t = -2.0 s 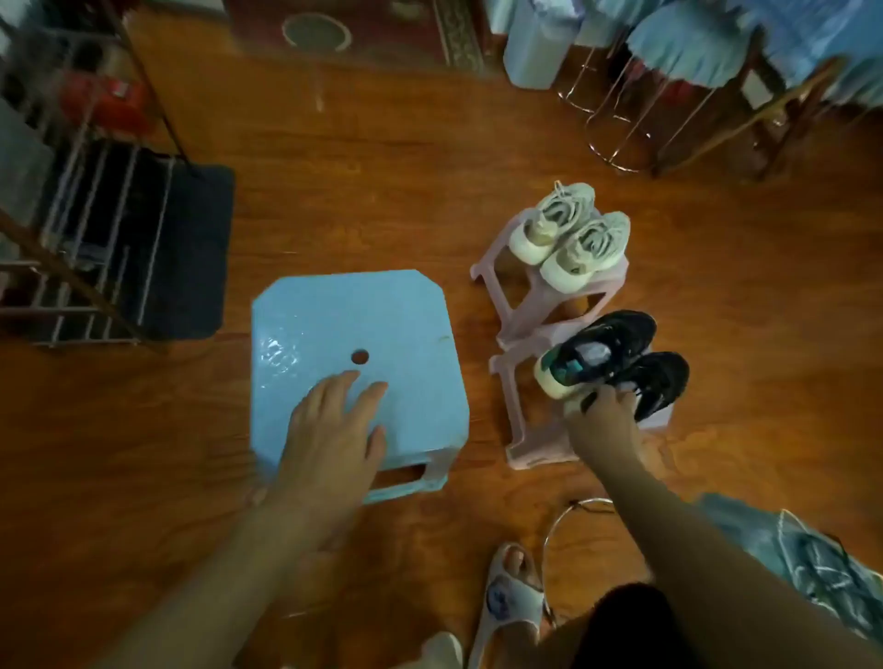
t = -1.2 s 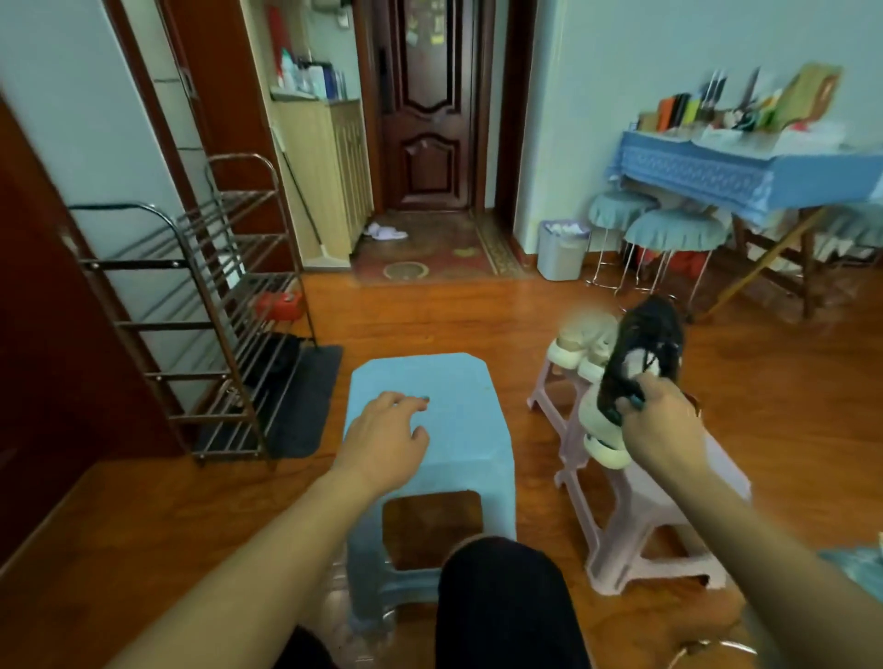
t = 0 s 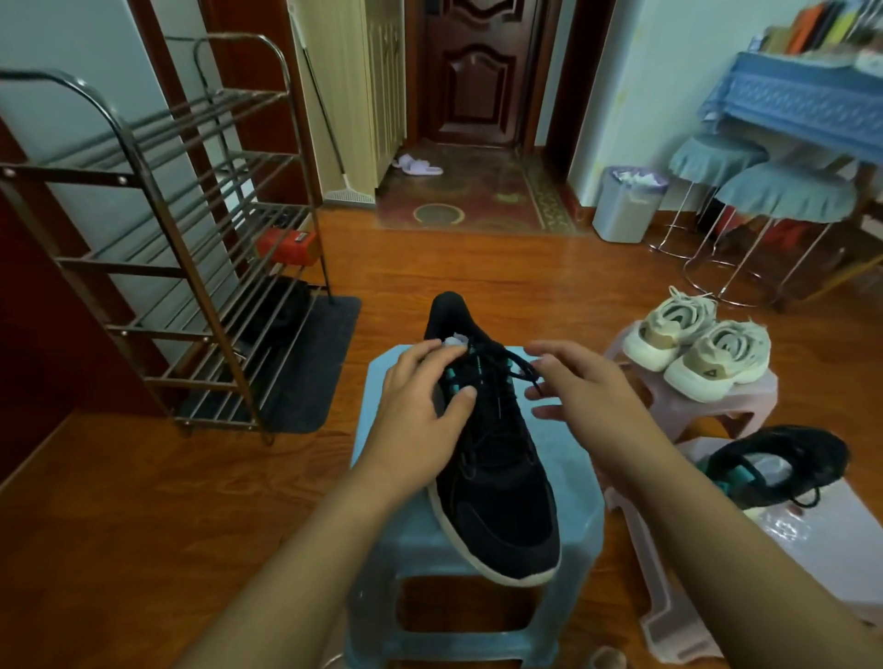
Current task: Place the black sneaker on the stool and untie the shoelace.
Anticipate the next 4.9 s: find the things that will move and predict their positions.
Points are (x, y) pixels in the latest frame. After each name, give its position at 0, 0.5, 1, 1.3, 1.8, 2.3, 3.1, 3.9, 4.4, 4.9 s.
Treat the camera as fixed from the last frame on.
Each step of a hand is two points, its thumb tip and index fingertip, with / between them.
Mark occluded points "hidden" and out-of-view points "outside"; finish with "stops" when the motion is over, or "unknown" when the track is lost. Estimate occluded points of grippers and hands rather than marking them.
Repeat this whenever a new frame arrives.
black sneaker with teal accents: (493, 455) (489, 461) (489, 480) (471, 486) (477, 495) (462, 486) (450, 506) (486, 506) (487, 493) (477, 473)
black shoelace: (497, 379) (515, 348) (473, 385) (502, 370) (479, 372) (469, 431) (462, 462) (500, 456) (576, 488) (472, 443)
left hand: (469, 384)/(466, 344) (465, 376)/(466, 382) (459, 368)/(465, 384) (454, 375)/(458, 395) (469, 347)/(467, 379) (345, 324)/(363, 365) (490, 441)/(478, 369) (490, 441)/(439, 388) (492, 423)/(426, 385) (406, 429)/(430, 366)
right hand: (543, 359)/(522, 348) (540, 298)/(539, 315) (471, 356)/(498, 367) (555, 343)/(561, 356) (469, 407)/(487, 376) (572, 341)/(577, 317) (468, 420)/(466, 399) (470, 475)/(500, 478) (668, 592)/(690, 602) (500, 416)/(468, 388)

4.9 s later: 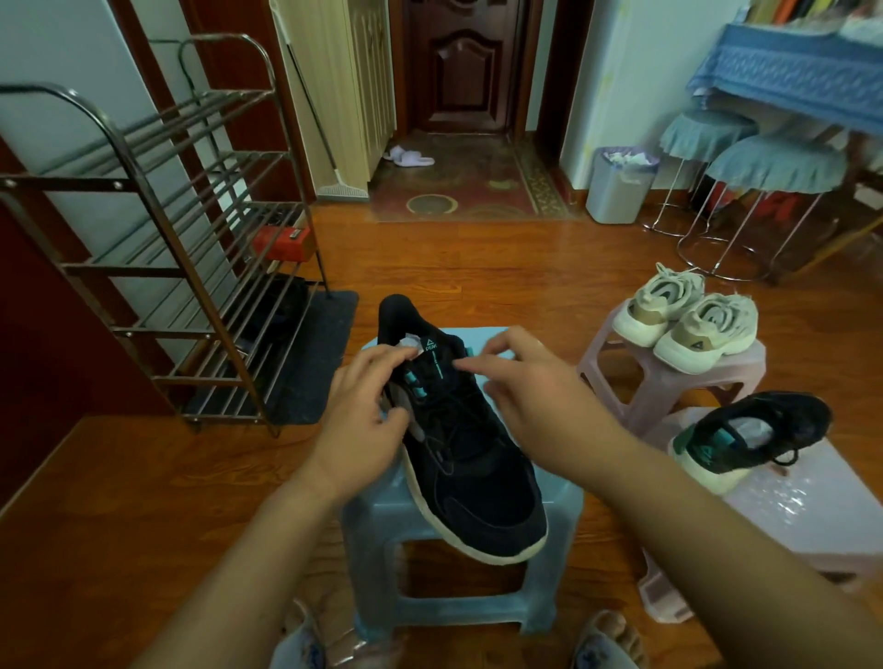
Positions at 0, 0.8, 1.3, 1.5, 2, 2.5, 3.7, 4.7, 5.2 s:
black sneaker with teal accents: (464, 441) (472, 433) (458, 428) (455, 423) (464, 422) stops
black shoelace: (458, 414) (557, 415) (469, 405) (468, 403) (483, 389) (481, 389) (508, 391) (487, 405) (496, 393)
left hand: (398, 405)/(417, 346) (409, 406)/(405, 347) (399, 423)/(401, 381) (398, 421)/(409, 390) (412, 407)/(416, 391) stops
right hand: (483, 388)/(452, 363) (685, 468)/(677, 482) (478, 390)/(443, 374) (475, 393)/(450, 374) (506, 363)/(501, 368) (488, 375)/(480, 374) (522, 341)/(511, 319) (486, 373)/(487, 373) (521, 357)/(513, 360)

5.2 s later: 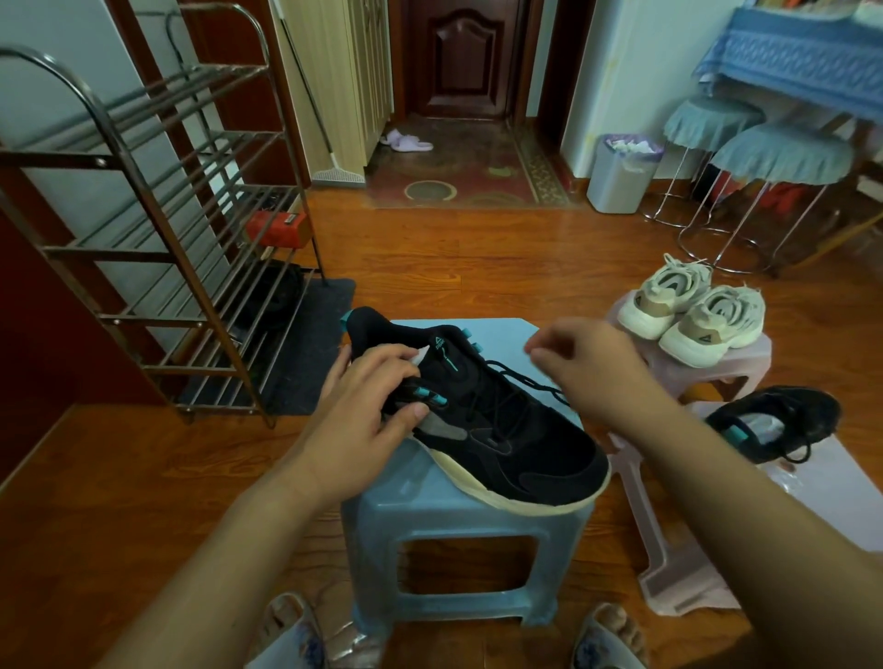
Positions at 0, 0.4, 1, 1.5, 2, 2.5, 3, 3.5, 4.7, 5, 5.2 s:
black sneaker with teal accents: (479, 418) (470, 416) (477, 418) (459, 417) (463, 415) (466, 412) (458, 407) (471, 404) (466, 400) (464, 406) (474, 417)
black shoelace: (508, 389) (489, 389) (522, 393) (487, 411) (491, 390) (499, 392) (483, 380) (522, 385) (469, 495) (452, 493) (481, 445)
right hand: (534, 351)/(525, 355) (478, 392)/(501, 402) (561, 364)/(558, 361) (461, 427)/(478, 420) (490, 392)/(484, 391) (494, 401)/(503, 409) (466, 385)/(475, 410) (451, 558)/(472, 545) (464, 495)/(489, 515) (464, 476)/(490, 500) (508, 374)/(511, 380)

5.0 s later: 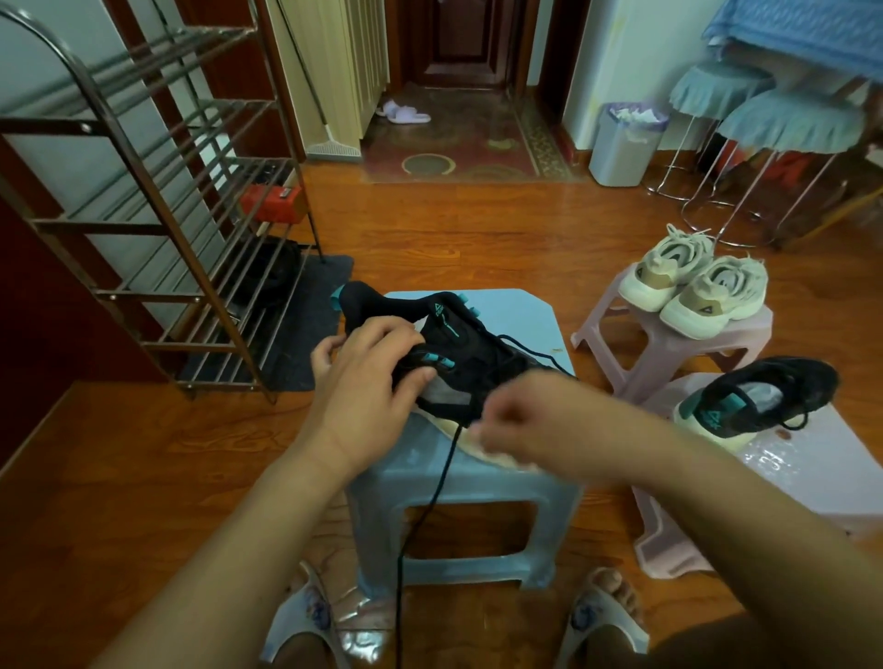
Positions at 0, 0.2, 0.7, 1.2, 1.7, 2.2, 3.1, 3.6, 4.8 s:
black shoelace: (453, 455) (481, 411) (470, 431) (470, 433) (466, 430) (478, 434) (480, 445) (511, 370) (483, 412)
right hand: (464, 439)/(490, 461) (508, 341)/(511, 347) (476, 350)/(499, 362) (470, 344)/(517, 371) (481, 359)/(500, 376) (465, 348)/(500, 371) (590, 312)/(587, 322) (580, 289)/(571, 285) (527, 332)/(534, 331)

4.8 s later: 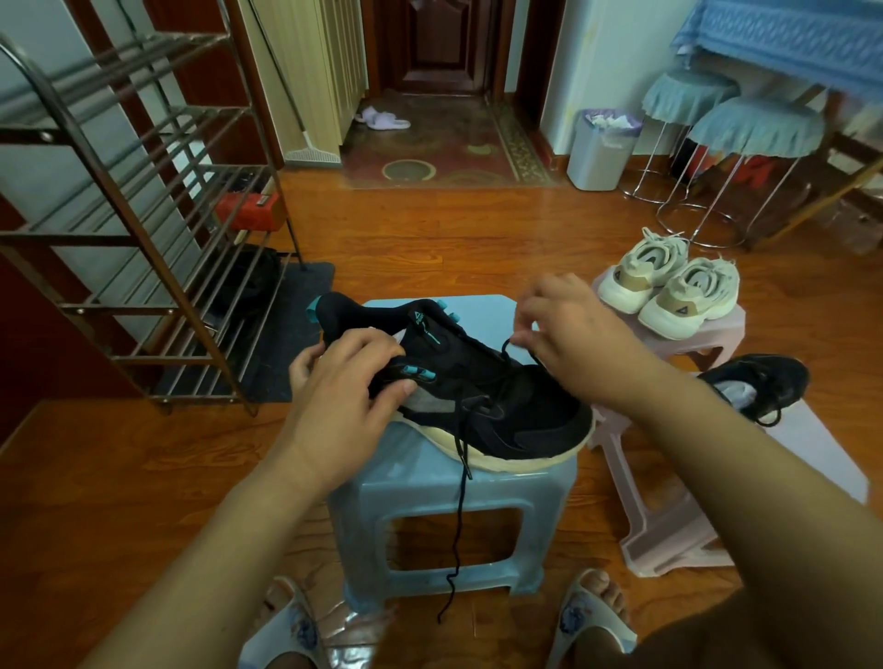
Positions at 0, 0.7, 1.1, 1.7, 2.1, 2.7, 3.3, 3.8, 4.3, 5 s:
black sneaker with teal accents: (458, 386) (456, 383) (452, 385) (448, 384) (449, 383) (445, 384) (441, 367) (444, 368) (440, 366) (416, 366)
black shoelace: (465, 421) (473, 429) (549, 369) (485, 422) (530, 381) (478, 419) (657, 323) (509, 334) (542, 323) (378, 364)
left hand: (406, 377)/(406, 355) (410, 374)/(408, 354) (406, 376)/(403, 359) (407, 376)/(405, 357) (407, 374)/(406, 359) (408, 376)/(406, 359) (409, 370)/(400, 352) (411, 372)/(404, 356) (410, 372)/(402, 357) (285, 409)/(446, 424)
right hand: (506, 339)/(514, 337) (515, 330)/(542, 357) (720, 369)/(738, 385) (484, 419)/(498, 349) (553, 353)/(569, 372) (520, 400)/(525, 386) (753, 327)/(744, 328) (499, 350)/(510, 310) (572, 326)/(578, 332) (363, 332)/(352, 388)

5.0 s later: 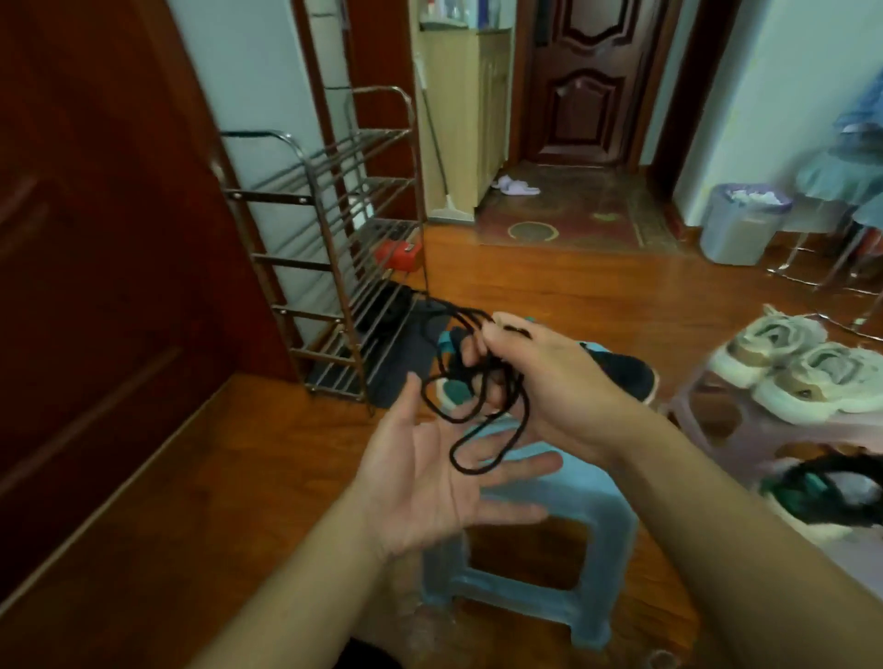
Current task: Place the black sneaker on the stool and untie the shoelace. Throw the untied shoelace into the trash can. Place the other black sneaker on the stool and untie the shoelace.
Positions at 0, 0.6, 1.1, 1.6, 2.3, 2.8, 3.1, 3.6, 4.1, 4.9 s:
black sneaker with teal accents: (600, 375) (600, 375) (600, 375) (600, 375) (600, 375) (600, 375) (600, 375) (666, 368) outside outside
black shoelace: (476, 386) (218, 542) outside (311, 509) (311, 509) (311, 509) (311, 509) hidden hidden hidden
white trash can with flip lid and purple liner: hidden outside outside outside (200, 515) (270, 492) (312, 478) stops
black sneaker with teal accents: (825, 490) (825, 490) (825, 490) (825, 490) (825, 490) (825, 490) (825, 490) (825, 490) outside (730, 405)
left hand: (427, 369)/(523, 403) (105, 593)/(130, 570) outside outside (249, 562)/(272, 531) (307, 544)/(322, 505) (433, 370)/(459, 304) (574, 415)/(585, 380) (861, 499)/(873, 452) (662, 422)/(646, 402)
right hand: (482, 326)/(471, 355) (121, 617)/(96, 613) (114, 612)/(95, 611) (134, 603)/(123, 611) (351, 425)/(342, 433) (462, 421)/(451, 426) (513, 407)/(502, 412) (596, 443)/(624, 365) outside outside

